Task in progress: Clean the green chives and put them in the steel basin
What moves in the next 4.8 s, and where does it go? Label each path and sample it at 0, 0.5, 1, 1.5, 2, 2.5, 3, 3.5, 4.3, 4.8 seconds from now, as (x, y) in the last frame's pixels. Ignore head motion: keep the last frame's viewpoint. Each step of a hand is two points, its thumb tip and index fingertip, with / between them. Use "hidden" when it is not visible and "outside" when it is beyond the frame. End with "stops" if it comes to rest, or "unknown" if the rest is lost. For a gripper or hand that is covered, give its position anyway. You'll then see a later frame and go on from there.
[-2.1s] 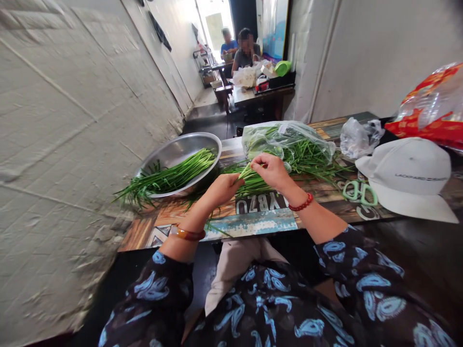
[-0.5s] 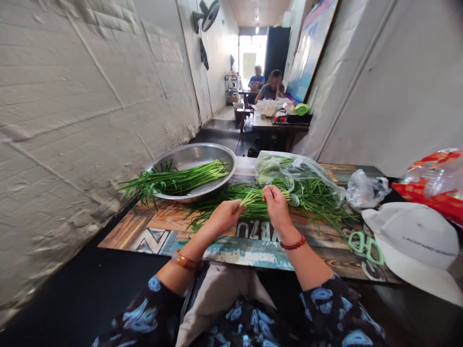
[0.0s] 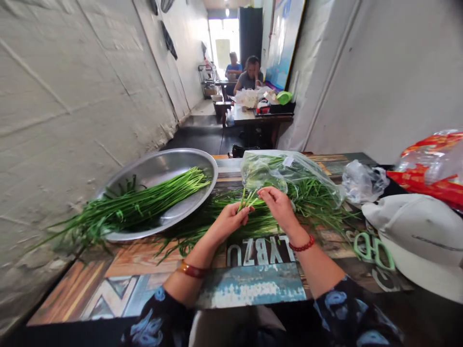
bunch of green chives: (242, 205) (236, 205) (238, 204) (243, 206) (241, 210) (244, 213) (245, 212) (221, 201) (229, 202) (227, 202)
left hand: (253, 204)/(253, 211) (248, 206)/(239, 219) (247, 207)/(239, 219) (251, 211)/(250, 222) (252, 213)/(253, 223) (254, 216)/(254, 227) (255, 216)/(252, 228) (233, 196)/(234, 199) (241, 202)/(242, 208) (236, 201)/(239, 202)
right hand: (260, 189)/(258, 192) (246, 205)/(247, 207) (249, 200)/(248, 205) (274, 187)/(268, 197) (259, 202)/(246, 193) (258, 204)/(245, 192) (253, 211)/(240, 202) (279, 184)/(271, 183) (270, 206)/(268, 204) (256, 206)/(257, 206)

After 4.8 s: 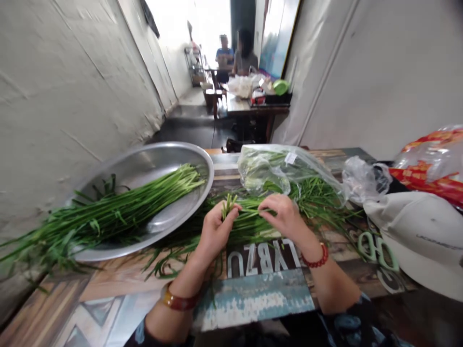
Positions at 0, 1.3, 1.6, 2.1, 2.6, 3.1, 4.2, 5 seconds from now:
left hand: (238, 208)/(241, 209) (244, 211)/(243, 220) (247, 214)/(245, 224) (247, 214)/(243, 225) (247, 214)/(243, 225) (247, 215)/(243, 226) (243, 209)/(239, 218) (242, 214)/(240, 224)
right hand: (259, 212)/(260, 212) (272, 199)/(267, 198) (257, 210)/(257, 212) (257, 208)/(254, 214) (256, 212)/(252, 213) (255, 209)/(252, 213) (284, 191)/(279, 190) (265, 199)/(264, 204)

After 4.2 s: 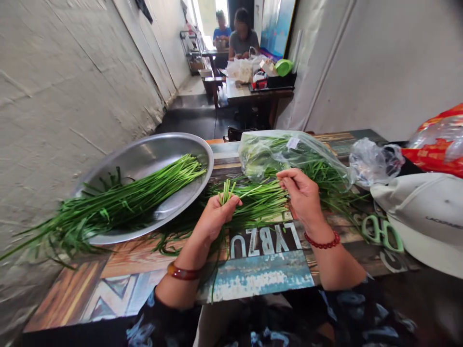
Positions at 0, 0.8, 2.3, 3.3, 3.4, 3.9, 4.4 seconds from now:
bunch of green chives: (225, 197) (231, 202) (233, 201) (209, 193) (210, 192) (237, 205) (228, 199)
long green chive stalk: hidden hidden (271, 183) (304, 195) (322, 257) (247, 209) hidden
left hand: (242, 195)/(239, 205) (241, 201)/(240, 210) (246, 200)/(247, 209) (223, 186)/(228, 192) (225, 186)/(230, 192) (255, 205)/(253, 217) (244, 196)/(242, 201)
right hand: (283, 177)/(278, 176) (264, 186)/(264, 190) (279, 180)/(273, 185) (306, 168)/(305, 181) (305, 173)/(301, 189) (262, 195)/(260, 198) (279, 185)/(275, 184)

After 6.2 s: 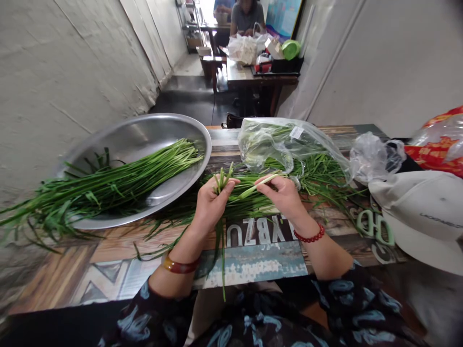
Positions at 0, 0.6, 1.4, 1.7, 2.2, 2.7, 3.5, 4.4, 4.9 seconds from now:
bunch of green chives: (221, 186) (238, 193) (236, 199) (233, 196) (229, 193) (231, 193) (234, 195) (239, 198) (235, 199)
left hand: (236, 183)/(241, 184) (249, 193)/(248, 204) (246, 195)/(238, 208) (245, 193)/(239, 206) (241, 190)/(240, 201) (244, 192)/(242, 203) (246, 192)/(245, 202) (249, 197)/(242, 210) (252, 197)/(250, 208)
right hand: (257, 185)/(255, 186) (265, 177)/(263, 181) (256, 188)/(255, 192) (268, 174)/(266, 179) (276, 173)/(270, 165) (258, 185)/(257, 190) (255, 187)/(255, 189) (265, 185)/(262, 185) (282, 169)/(273, 181)

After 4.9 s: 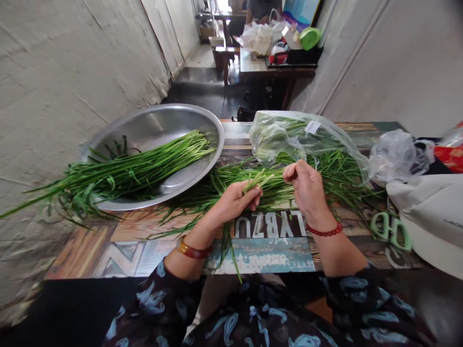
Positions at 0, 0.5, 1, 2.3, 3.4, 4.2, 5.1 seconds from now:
bunch of green chives: (246, 191) (206, 152) (343, 137) hidden (166, 150) hidden hidden
left hand: (264, 190)/(260, 200) (209, 111)/(227, 144) (391, 133)/(368, 167) unknown
right hand: (296, 163)/(285, 175) (266, 181)/(257, 177) (311, 213)/(273, 166) (225, 245)/(228, 251) (222, 238)/(225, 240) (288, 177)/(285, 180) (292, 177)/(290, 180)

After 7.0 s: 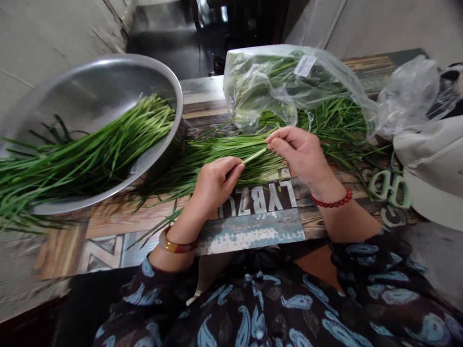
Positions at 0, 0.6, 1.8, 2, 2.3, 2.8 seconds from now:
right hand: (272, 138)/(269, 140) (251, 165)/(251, 164) (242, 163)/(245, 170) (243, 158)/(244, 168) stops

